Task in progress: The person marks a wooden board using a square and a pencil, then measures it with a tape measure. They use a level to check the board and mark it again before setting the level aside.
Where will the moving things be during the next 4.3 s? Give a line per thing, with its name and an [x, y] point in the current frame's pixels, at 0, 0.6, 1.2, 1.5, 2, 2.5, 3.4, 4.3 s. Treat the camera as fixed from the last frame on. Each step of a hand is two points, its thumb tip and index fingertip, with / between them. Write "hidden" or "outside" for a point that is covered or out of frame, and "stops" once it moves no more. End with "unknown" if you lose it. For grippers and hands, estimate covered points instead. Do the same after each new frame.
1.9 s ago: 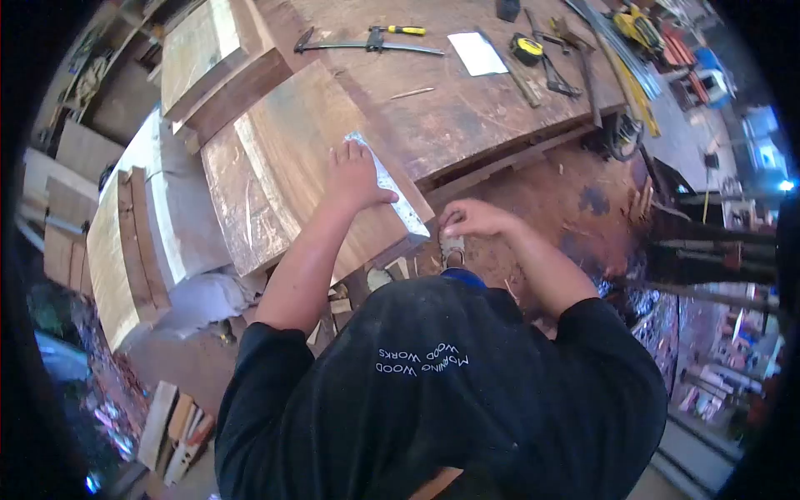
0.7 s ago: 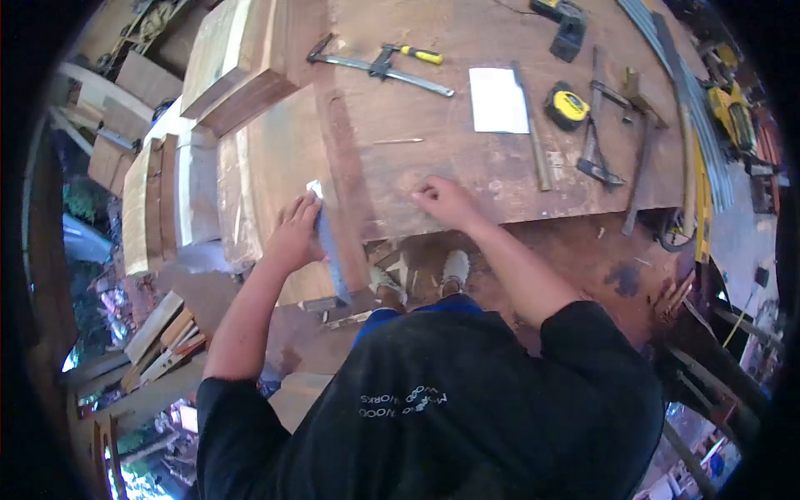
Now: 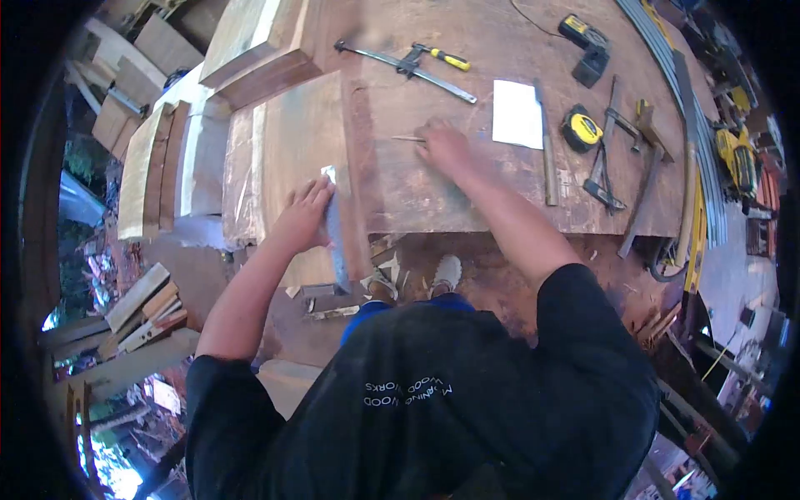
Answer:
metal try square: [335, 232] [335, 232] [335, 232] [335, 232] [335, 232] [326, 230] [246, 250] [321, 179]
wooden pencil: [411, 139] [410, 164] hidden hidden hidden hidden hidden hidden
dark gray crank pencil sharpener: [590, 66] [590, 66] [590, 66] [590, 66] [580, 60] [397, 176] [416, 172] [406, 193]
left hand: [327, 246]/[330, 188] [327, 247]/[328, 188] [324, 220]/[324, 192] [328, 213]/[329, 187] [333, 213]/[326, 185] [329, 212]/[318, 196] [234, 232]/[227, 217] [394, 187]/[388, 148]
right hand: [422, 144]/[423, 135] [409, 163]/[409, 167] [515, 134]/[512, 132] [592, 61]/[605, 72] [580, 43]/[584, 49] [408, 184]/[415, 159] [430, 175]/[435, 181] [404, 160]/[405, 147]

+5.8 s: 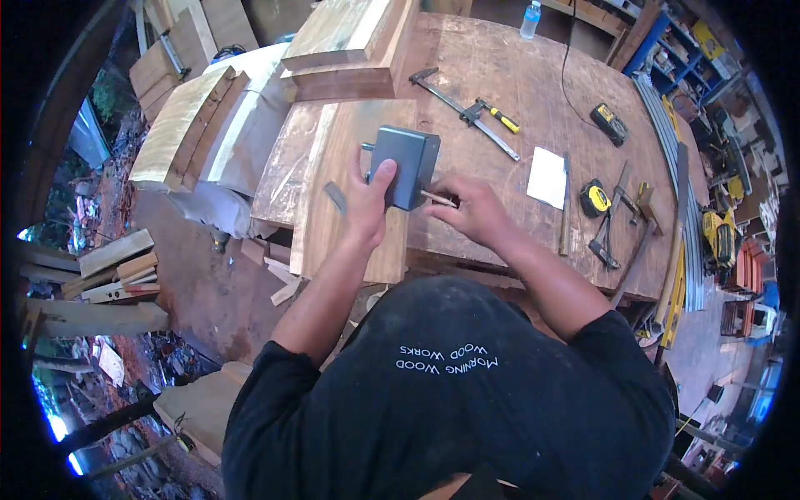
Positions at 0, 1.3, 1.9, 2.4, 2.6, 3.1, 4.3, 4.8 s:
dark gray crank pencil sharpener: [404, 167] [405, 259] [418, 262] [421, 260] [421, 254] [423, 257] [399, 267] [399, 254]
left hand: [389, 161]/[361, 148] [412, 257]/[417, 225] [434, 268]/[440, 228] [443, 260]/[440, 229] [437, 261]/[443, 216] [440, 256]/[435, 223] [371, 246]/[379, 205] [405, 247]/[410, 221]
right hand: [432, 207]/[438, 194] [444, 246]/[442, 235] [456, 213]/[462, 205] [479, 264]/[478, 252] [464, 218]/[465, 210] [468, 249]/[467, 233] [413, 270]/[409, 223] [451, 255]/[452, 244]

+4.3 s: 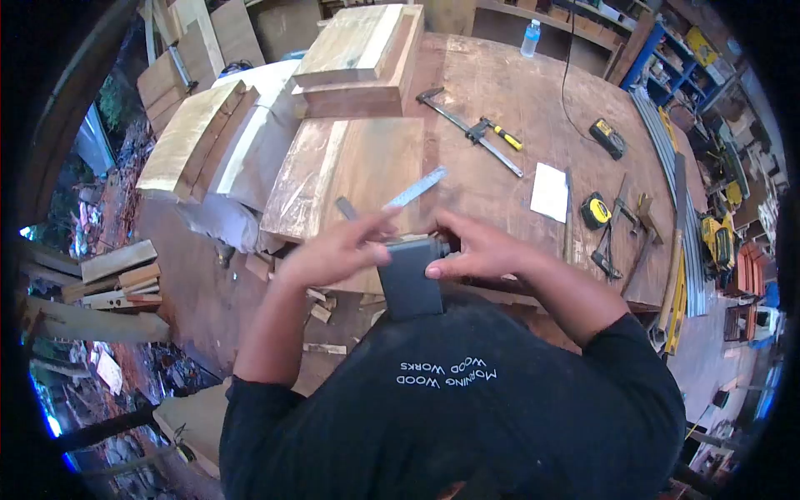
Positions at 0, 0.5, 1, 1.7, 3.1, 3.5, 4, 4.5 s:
metal try square: [402, 200] [402, 200] [402, 200] [402, 200] [402, 200] [402, 200] [379, 220] [390, 248]
wooden pencil: hidden hidden hidden hidden [475, 186] [458, 245] [433, 302] [400, 307]
dark gray crank pencil sharpener: [411, 278] [411, 266] [416, 268] [446, 275] [602, 159] [601, 168] [601, 168] hidden
left hand: [390, 253]/[396, 216] [421, 255]/[423, 232] [437, 259]/[437, 232] [469, 266]/[466, 236] [462, 193]/[462, 220] [453, 251]/[448, 263] [356, 269]/[354, 253] [366, 312]/[365, 294]
right hand: [430, 276]/[424, 233] [463, 264]/[464, 253] [482, 277]/[482, 269] [511, 274]/[508, 270] [599, 156]/[614, 140] [473, 241]/[460, 234] [418, 303]/[419, 306] [381, 304]/[379, 312]

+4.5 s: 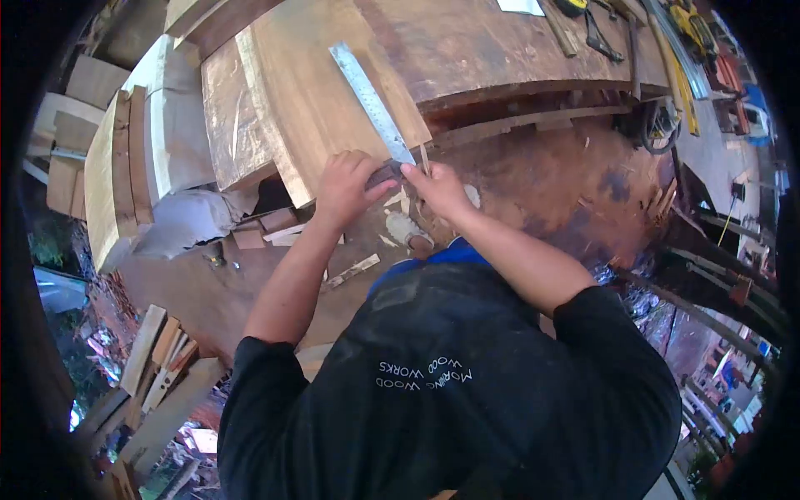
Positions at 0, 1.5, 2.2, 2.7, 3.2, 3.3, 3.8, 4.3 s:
left hand: [390, 187]/[377, 166] [373, 186]/[389, 152] stops

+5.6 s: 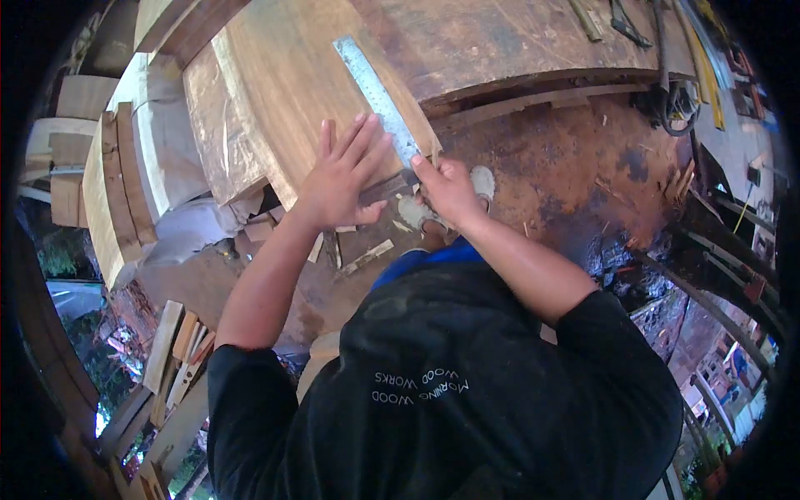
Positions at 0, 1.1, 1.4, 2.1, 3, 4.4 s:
wooden pencil: [436, 160] [435, 158] [435, 158] [434, 159] [434, 158] [372, 28]
left hand: [379, 203]/[390, 135] [378, 204]/[393, 138] [379, 203]/[393, 137] [389, 168]/[381, 116] [387, 130]/[350, 56] [381, 124]/[349, 56]
right hand: [413, 159]/[409, 179] [415, 157]/[409, 178] [416, 156]/[409, 177] [412, 157]/[409, 178] [415, 161]/[412, 179] [356, 33]/[360, 27]

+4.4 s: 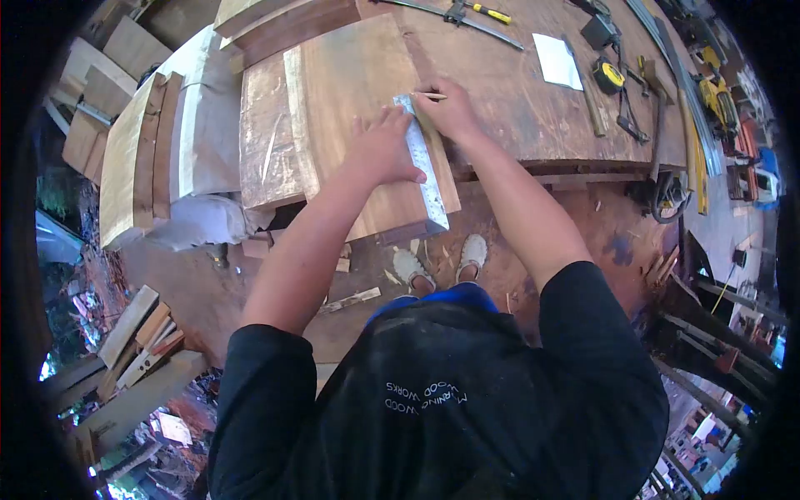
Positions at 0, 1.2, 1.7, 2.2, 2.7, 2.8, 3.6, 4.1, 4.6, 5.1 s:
wooden pencil: [430, 96] [434, 113] [425, 100] [461, 196] [441, 132] [434, 124] [424, 112] [424, 110] [473, 250] hidden
left hand: [418, 178]/[406, 114] [419, 179]/[407, 114] [418, 178]/[403, 117] [418, 177]/[404, 118] [419, 180]/[405, 118] [419, 180]/[405, 119] [419, 178]/[405, 117] [418, 177]/[405, 117] [418, 180]/[405, 119] [417, 195]/[404, 147]
right hand: [418, 97]/[420, 92] [424, 115]/[427, 106] [414, 100]/[416, 94] [450, 198]/[453, 189] [434, 136]/[436, 126] [429, 125]/[430, 114] [417, 113]/[419, 103] [415, 112]/[417, 103] [468, 249]/[463, 237] [425, 230]/[422, 242]

